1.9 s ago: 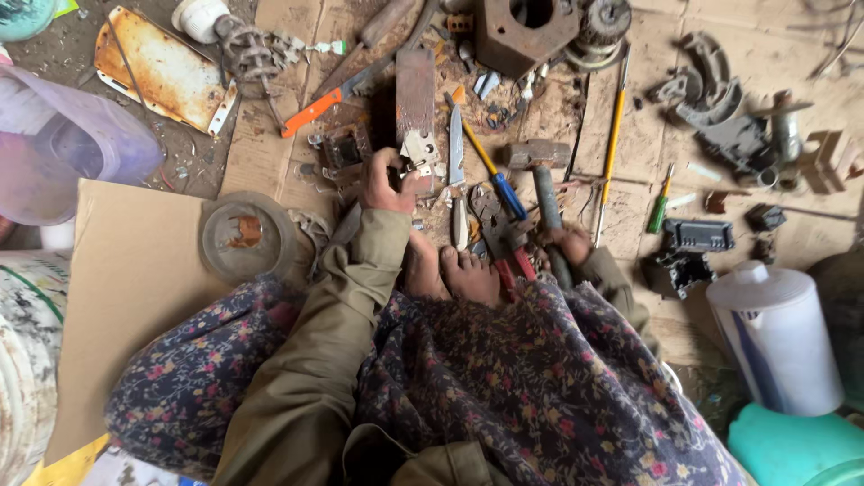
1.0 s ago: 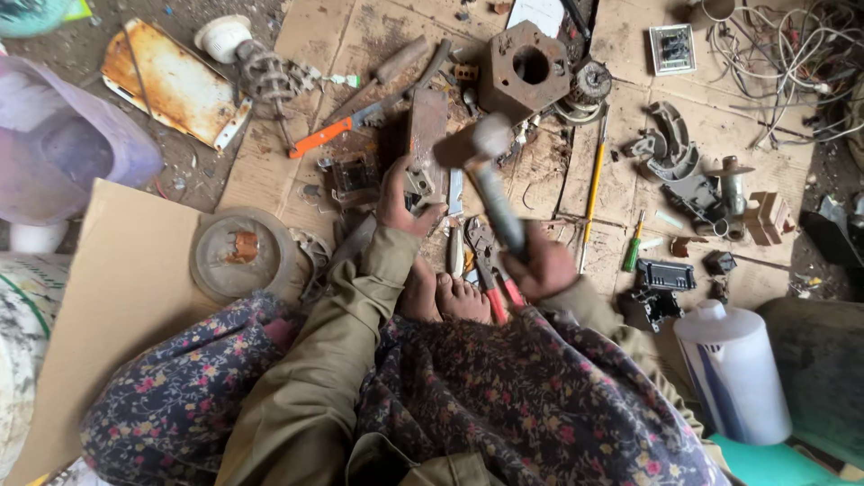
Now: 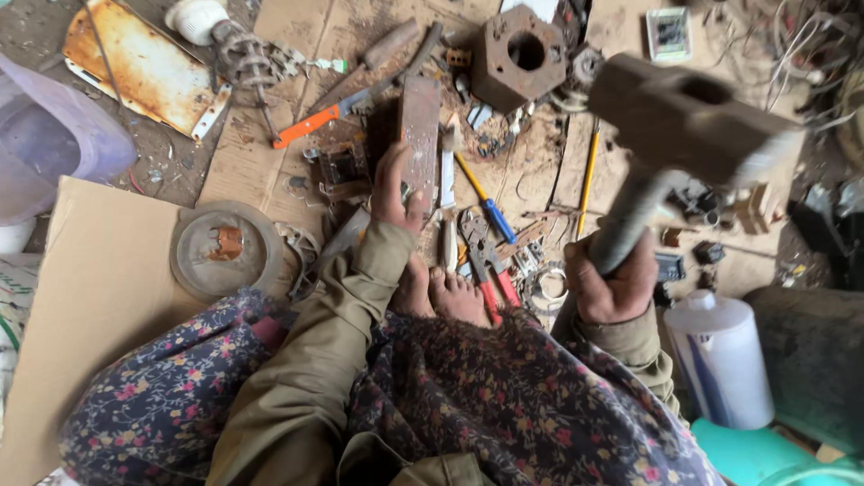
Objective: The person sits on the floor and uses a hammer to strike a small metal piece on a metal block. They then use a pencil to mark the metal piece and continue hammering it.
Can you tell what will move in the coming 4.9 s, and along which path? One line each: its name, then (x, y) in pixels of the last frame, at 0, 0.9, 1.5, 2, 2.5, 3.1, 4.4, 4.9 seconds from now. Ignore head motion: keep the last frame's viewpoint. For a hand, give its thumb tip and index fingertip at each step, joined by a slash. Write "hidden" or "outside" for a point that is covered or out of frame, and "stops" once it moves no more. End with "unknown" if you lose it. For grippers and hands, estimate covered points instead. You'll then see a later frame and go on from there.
metal-handled hammer: (661, 162) (579, 201) (595, 202) (607, 183) (595, 196) (589, 217) (495, 168) (466, 183)
small white socket piece: (409, 197) (432, 197) hidden hidden hidden hidden hidden hidden
small grey switch part with metal contact: hidden hidden hidden hidden hidden hidden (418, 166) (420, 184)
left hand: (419, 188)/(402, 147) (408, 183)/(431, 179) (409, 156)/(409, 143) (167, 74)/(171, 82) outside (444, 155)/(454, 142) (439, 185)/(407, 133) (439, 193)/(393, 136)
right hand: (580, 248)/(602, 228) (543, 278)/(559, 267) (555, 277)/(569, 266) (573, 262)/(594, 243) (566, 279)/(588, 247) (555, 286)/(569, 278) (502, 239)/(510, 224) (484, 245)/(494, 226)

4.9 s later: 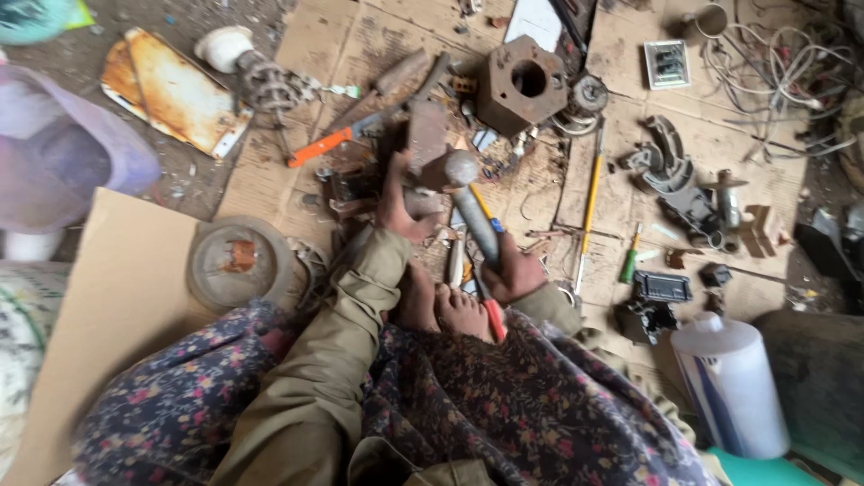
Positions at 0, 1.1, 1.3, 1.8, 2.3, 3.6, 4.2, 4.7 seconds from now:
metal-handled hammer: (466, 200) (539, 194) (545, 218) (570, 189) (498, 181) (540, 235) (542, 242) (620, 258)
small grey switch part with metal contact: (420, 200) (421, 183) (416, 189) (419, 185) (419, 185) (409, 187) (418, 205) (427, 224)
left hand: (439, 210)/(393, 153) (431, 199)/(423, 166) (417, 193)/(422, 170) (410, 206)/(377, 165) (432, 215)/(403, 168) (395, 191)/(398, 171) (396, 192)/(397, 182) (426, 208)/(424, 200)
right hand: (483, 263)/(494, 243) (524, 271)/(539, 259) (526, 287)/(539, 275) (536, 260)/(551, 239) (508, 255)/(511, 240) (523, 296)/(538, 288) (523, 301)/(534, 292) (459, 250)/(466, 234)

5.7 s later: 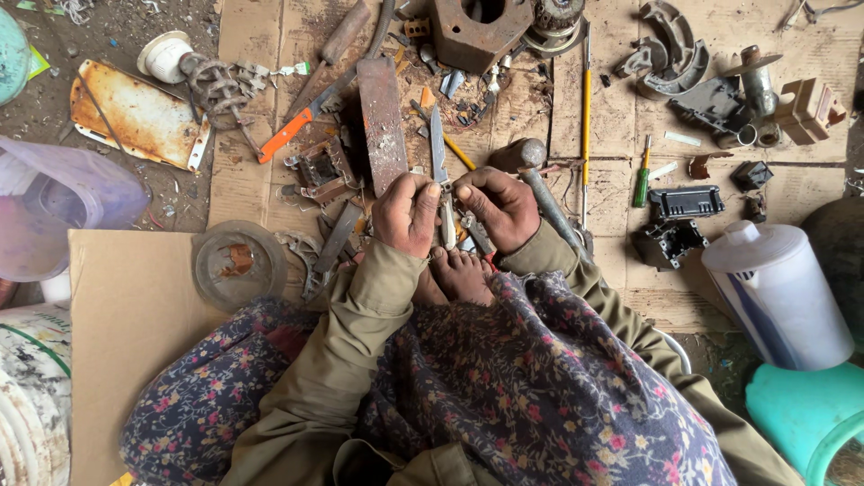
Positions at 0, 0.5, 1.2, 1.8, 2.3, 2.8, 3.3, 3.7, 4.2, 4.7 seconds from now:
small grey switch part with metal contact: (447, 188) (450, 191) (458, 194) (479, 200) (491, 192) (465, 186) (458, 193) (439, 192) (409, 188) (405, 194)
left hand: (434, 185)/(433, 187) (439, 188)/(437, 189) (433, 180)/(434, 205) (471, 197)/(466, 192) (489, 189)/(485, 190) (459, 183)/(456, 186) (450, 187)/(449, 188) (433, 191)/(433, 195) (396, 186)/(398, 189) (396, 188)/(394, 186)
right hand: (464, 192)/(460, 188) (466, 202)/(462, 194) (476, 207)/(475, 202) (482, 205)/(487, 201) (495, 191)/(498, 193) (479, 190)/(476, 189) (466, 195)/(472, 188) (451, 202)/(457, 201) (441, 196)/(441, 205) (413, 198)/(417, 191)

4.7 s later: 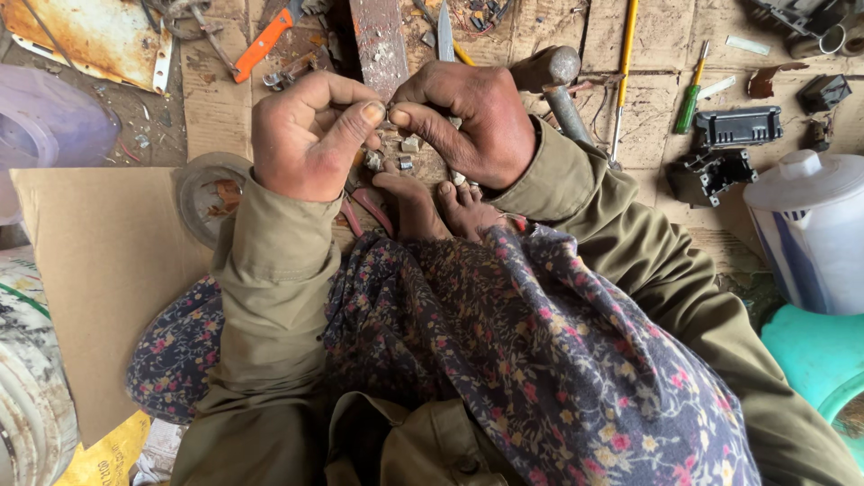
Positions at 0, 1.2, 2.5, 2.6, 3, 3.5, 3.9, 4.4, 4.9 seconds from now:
left hand: (376, 104)/(374, 101) (451, 96)/(457, 101) (253, 173)/(242, 162) (240, 194)/(229, 185) (206, 212)/(202, 197) (231, 228)/(229, 221) (257, 235)/(250, 232) (277, 230)/(271, 225) (296, 225)/(293, 215)
right hand: (395, 117)/(401, 108) (510, 100)/(504, 98) outside outside (661, 25)/(657, 28) outside (531, 192)/(538, 174) (544, 175)/(543, 176) (532, 166)/(548, 169)

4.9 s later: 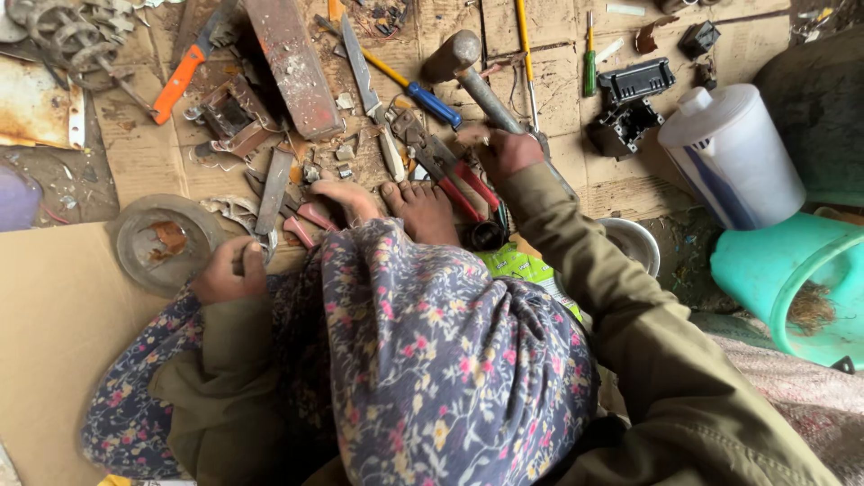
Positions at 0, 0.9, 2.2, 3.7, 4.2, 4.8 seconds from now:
metal-handled hammer: (479, 92) (475, 65) (478, 88) stops
yellow screwdriver with blue handle: (409, 88) (409, 88) (409, 88) (339, 194) (447, 133) (421, 137)
broken blue and white switch plate: hidden (324, 89) (269, 122) (215, 167) (200, 215) (279, 165)
left hand: (254, 243)/(250, 236) (315, 111)/(311, 101) (283, 134)/(270, 104) (240, 164)/(220, 166) (215, 203)/(191, 205) (299, 163)/(288, 141)
right hand: (476, 147)/(491, 147) (492, 100)/(497, 87) (407, 108)/(411, 103) (432, 193)/(428, 194) (471, 152)/(473, 135) (504, 124)/(498, 123)

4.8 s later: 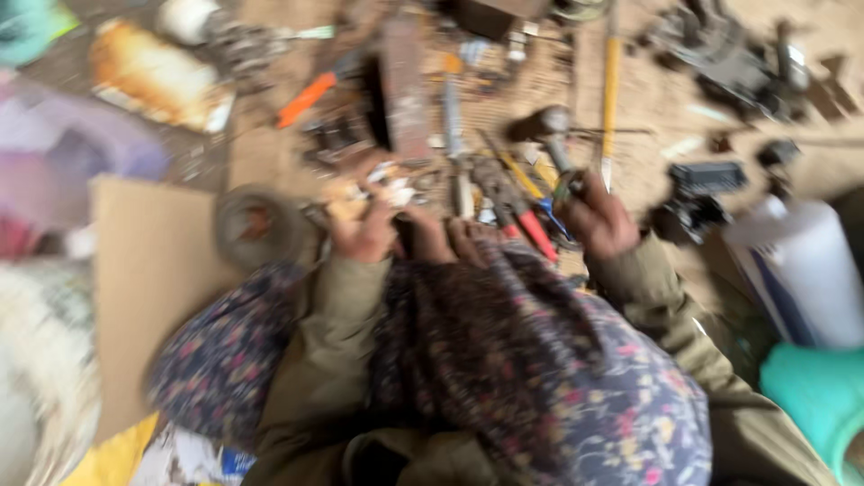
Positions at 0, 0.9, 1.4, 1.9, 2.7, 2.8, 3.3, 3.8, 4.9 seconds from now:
broken blue and white switch plate: (367, 192) (346, 208) (349, 207) (347, 210) (354, 213) (355, 213) (356, 208) (346, 202) (363, 192)
thin yellow screwdriver: (567, 193) (422, 220) (418, 224) (417, 225) (419, 226) (420, 226) (408, 219) (411, 212) (413, 199)
left hand: (384, 193)/(380, 173) (373, 205)/(360, 211) (373, 207)/(359, 209) (371, 209)/(357, 212) (373, 214)/(365, 219) (374, 214)/(366, 220) (378, 203)/(364, 213) (368, 205)/(351, 207) (365, 201)/(368, 189)
right hand: (571, 197)/(564, 195) (442, 240)/(437, 230) (436, 244)/(429, 229) (435, 244)/(428, 227) (434, 243)/(428, 228) (433, 242)/(426, 227) (423, 249)/(412, 214) (425, 234)/(442, 216) (432, 229)/(423, 202)

